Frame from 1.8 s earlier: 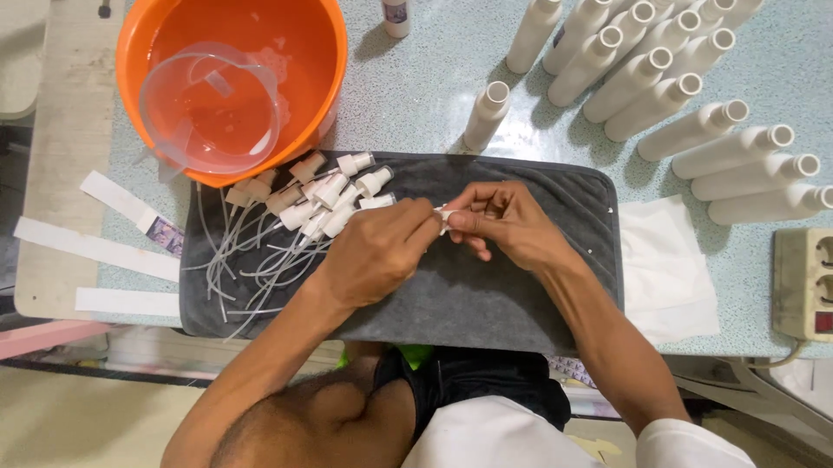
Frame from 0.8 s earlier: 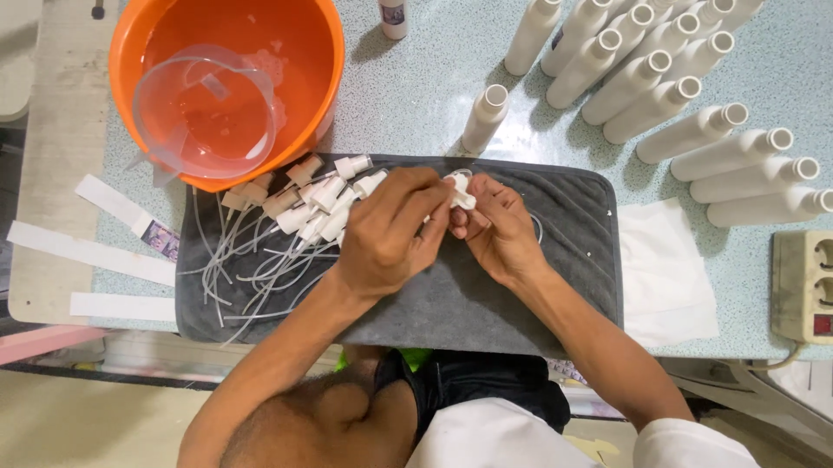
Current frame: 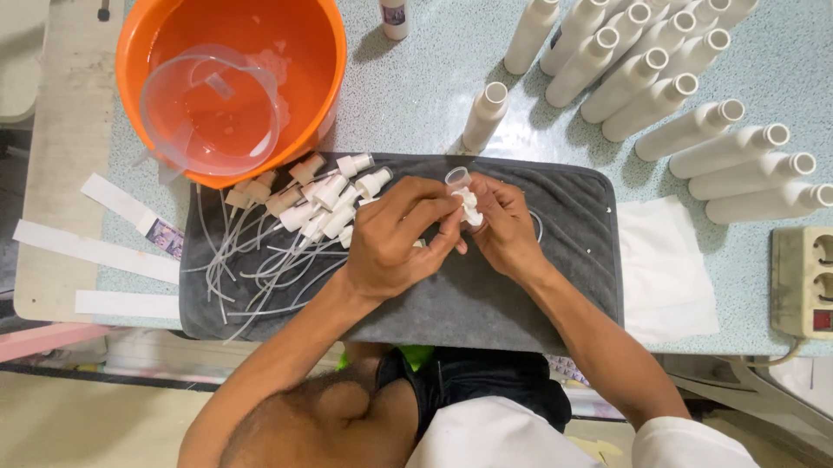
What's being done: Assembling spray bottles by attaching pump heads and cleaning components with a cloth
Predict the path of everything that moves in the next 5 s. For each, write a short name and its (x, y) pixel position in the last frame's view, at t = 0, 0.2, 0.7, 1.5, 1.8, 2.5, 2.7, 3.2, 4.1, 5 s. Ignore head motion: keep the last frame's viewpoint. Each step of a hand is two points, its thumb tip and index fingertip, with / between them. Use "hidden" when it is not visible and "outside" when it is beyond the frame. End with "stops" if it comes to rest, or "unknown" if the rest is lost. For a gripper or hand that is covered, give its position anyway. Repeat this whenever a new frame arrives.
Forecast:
small clear plastic cap: (457, 179) (466, 182) (473, 178) (437, 183) stops
crumpled white tissue wad: (470, 208) (454, 199) (416, 178) (408, 187) (417, 167) (409, 171) (467, 212) (458, 202) (447, 181) (437, 195)
white spray pump with tube: (444, 217) (444, 217) (444, 217) (444, 217) (444, 217) (462, 213) (474, 205) (479, 197) (462, 196) (466, 195)
left hand: (460, 203)/(458, 207) (442, 192)/(443, 195) (405, 179)/(407, 169) (438, 192)/(422, 180) (430, 196)/(429, 179) (407, 185)/(413, 143) (457, 219)/(473, 200) (452, 192)/(461, 177) (449, 186)/(458, 169) (463, 204)/(437, 169)
right hand: (474, 182)/(447, 201) (476, 187)/(451, 210) (478, 176)/(453, 199) (436, 206)/(447, 165) (449, 238)/(456, 208) (462, 230)/(459, 202) (467, 220)/(462, 191) (463, 214)/(470, 182) (455, 206)/(461, 178) (463, 206)/(454, 185)

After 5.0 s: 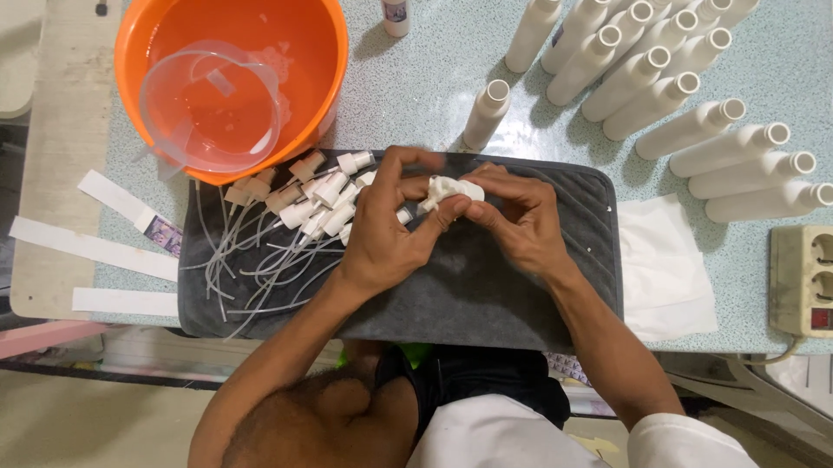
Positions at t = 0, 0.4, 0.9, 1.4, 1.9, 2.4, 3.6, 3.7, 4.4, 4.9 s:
crumpled white tissue wad: (440, 192) (434, 200) (446, 203) (442, 177) (447, 193) (461, 210) (460, 241) (458, 246) (458, 217) (451, 201)
white spray pump with tube: (469, 192) (477, 196) (471, 211) (483, 170) (481, 175) (501, 170) (593, 127) (607, 119) (499, 162) (474, 173)
left hand: (466, 202)/(441, 166) (448, 199)/(464, 169) (462, 207)/(470, 191) (444, 191)/(444, 148) (473, 197)/(470, 185) (466, 212)/(469, 222) (464, 247)/(452, 249) (466, 254)/(453, 256) (451, 215)/(466, 205) (457, 194)/(461, 185)
right hand: (465, 204)/(457, 183) (497, 193)/(465, 201) (484, 191)/(455, 224) (501, 172)/(462, 175) (492, 182)/(455, 167) (500, 187)/(478, 166) (594, 141)/(572, 113) (604, 131)/(590, 106) (525, 159)/(463, 171) (487, 167)/(462, 200)

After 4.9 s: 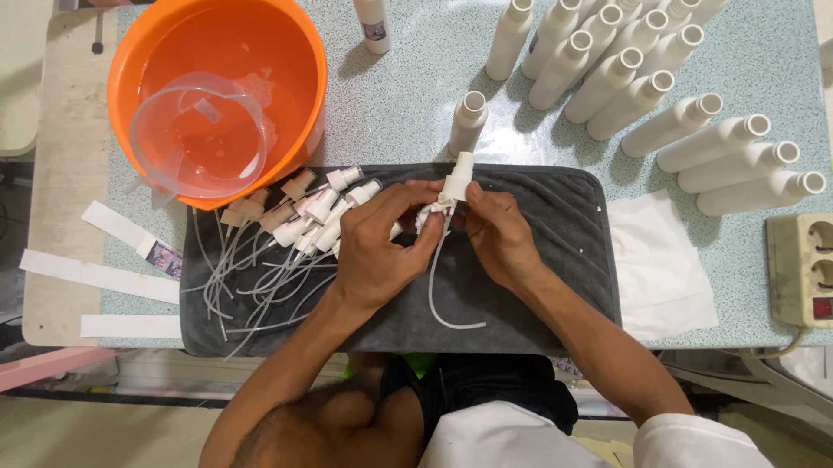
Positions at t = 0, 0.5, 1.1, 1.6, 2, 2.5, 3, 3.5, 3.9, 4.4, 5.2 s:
crumpled white tissue wad: (433, 213) (452, 234) (440, 236) (431, 226) (429, 215) (428, 225) (422, 228) (413, 230) (404, 257) (430, 232) (375, 204)
white spray pump with tube: (457, 183) (455, 192) (464, 179) (467, 174) (469, 173) (445, 210) (447, 207) (431, 230) (427, 234) (431, 206) (444, 215)
left hand: (439, 206)/(441, 197) (442, 210)/(444, 211) (433, 224)/(443, 219) (429, 219)/(438, 201) (427, 214)/(435, 194) (427, 209)/(429, 194) (425, 220)/(427, 211) (428, 226)/(432, 195) (413, 226)/(417, 204) (443, 237)/(435, 226) (378, 203)/(376, 201)
right hand: (469, 177)/(446, 210) (453, 193)/(434, 212) (484, 174)/(427, 182) (492, 164)/(437, 178) (492, 171)/(446, 183) (438, 233)/(443, 223) (435, 232)/(454, 214) (416, 243)/(439, 230) (449, 211)/(437, 219) (442, 211)/(430, 196) (454, 216)/(451, 183)

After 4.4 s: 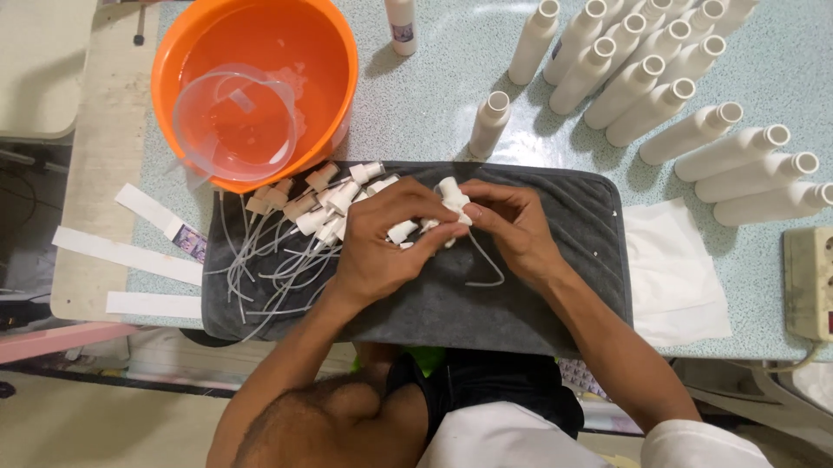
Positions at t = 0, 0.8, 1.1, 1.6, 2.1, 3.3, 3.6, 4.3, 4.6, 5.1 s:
crumpled white tissue wad: (453, 221) (398, 195) (394, 194) (397, 184) (436, 205) (467, 269) (476, 271) (485, 260) (484, 250) (507, 277)
white spray pump with tube: (454, 198) (468, 205) (485, 199) stops
left hand: (465, 226)/(458, 216) (401, 194)/(400, 193) (397, 195)/(395, 193) (389, 188)/(397, 183) (421, 212)/(436, 210) (473, 257)/(485, 248) (484, 259)/(498, 245) (488, 250)/(506, 236) (484, 238)/(503, 231) (493, 255)/(512, 252)
right hand: (462, 205)/(451, 191) (473, 211)/(471, 180) (485, 201)/(495, 184) (494, 181)/(481, 175) (497, 180)/(468, 162) (489, 259)/(507, 182) (485, 256)/(489, 191) (490, 242)/(502, 194) (493, 232)/(521, 200) (507, 280)/(521, 236)

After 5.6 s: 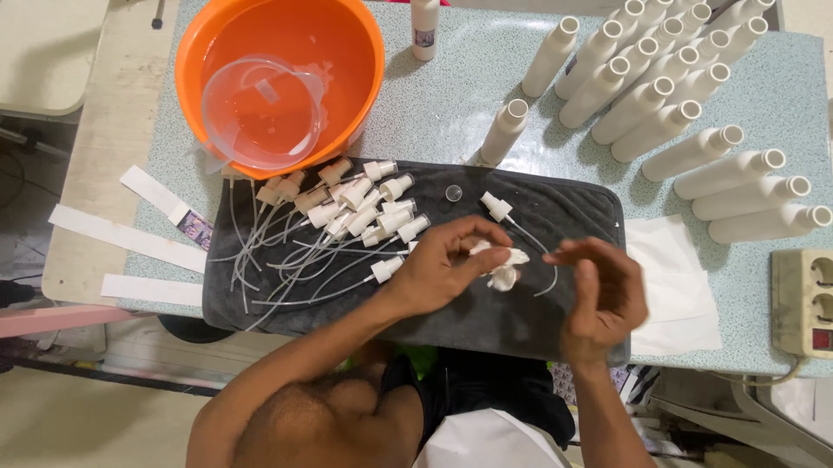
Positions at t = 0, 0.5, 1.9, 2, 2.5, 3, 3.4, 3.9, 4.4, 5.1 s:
crumpled white tissue wad: (501, 265) (516, 279) (507, 282) (537, 290) (588, 295) (580, 294) (558, 299) (450, 378) (539, 342) hidden
pink and gray cloth: hidden hidden hidden hidden hidden hidden hidden (379, 335) (478, 329) (485, 353)
left hand: (509, 257)/(513, 244) (504, 293)/(509, 231) (457, 269)/(464, 237) (418, 235)/(432, 227) (406, 381)/(393, 319) (360, 329)/(347, 292) (333, 290)/(336, 273) (332, 279)/(346, 234) (485, 308)/(480, 296) (403, 301)/(420, 315)
right hand: (586, 262)/(591, 240) (522, 279)/(514, 255) (524, 279)/(519, 246) (548, 272)/(548, 252) (585, 253)/(573, 244) (575, 251)/(564, 244) (511, 273)/(508, 267) (398, 374)/(423, 386) (488, 360)/(494, 329) (564, 292)/(541, 263)

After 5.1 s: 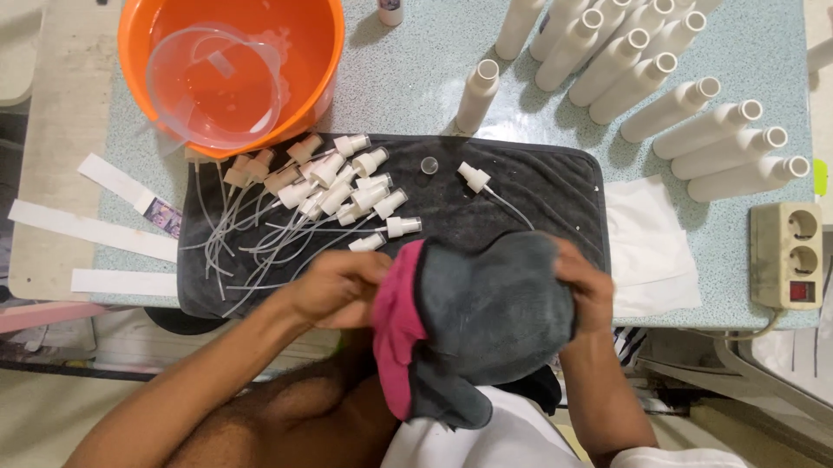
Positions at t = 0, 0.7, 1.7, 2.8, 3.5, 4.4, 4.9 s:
crumpled white tissue wad: hidden hidden (455, 242) (450, 198) (448, 196) (553, 188) (591, 181)
white spray pump with tube: (475, 178) (476, 176) hidden (409, 161) (407, 163) (550, 130) (600, 127)
pink and gray cloth: (469, 325) (432, 301) (384, 236) (372, 215) (362, 212) (385, 221) (391, 218)
left hand: (383, 278)/(401, 291) (402, 311)/(416, 319) (384, 237)/(369, 247) (408, 221)/(409, 205) (390, 190)/(397, 199) (380, 237)/(367, 261) (397, 230)/(399, 246)
right hand: (546, 260)/(523, 232) (472, 180)/(484, 168) (410, 249)/(411, 225) (418, 165)/(393, 145) (397, 178)/(397, 160) (556, 141)/(544, 115) (607, 139)/(594, 110)

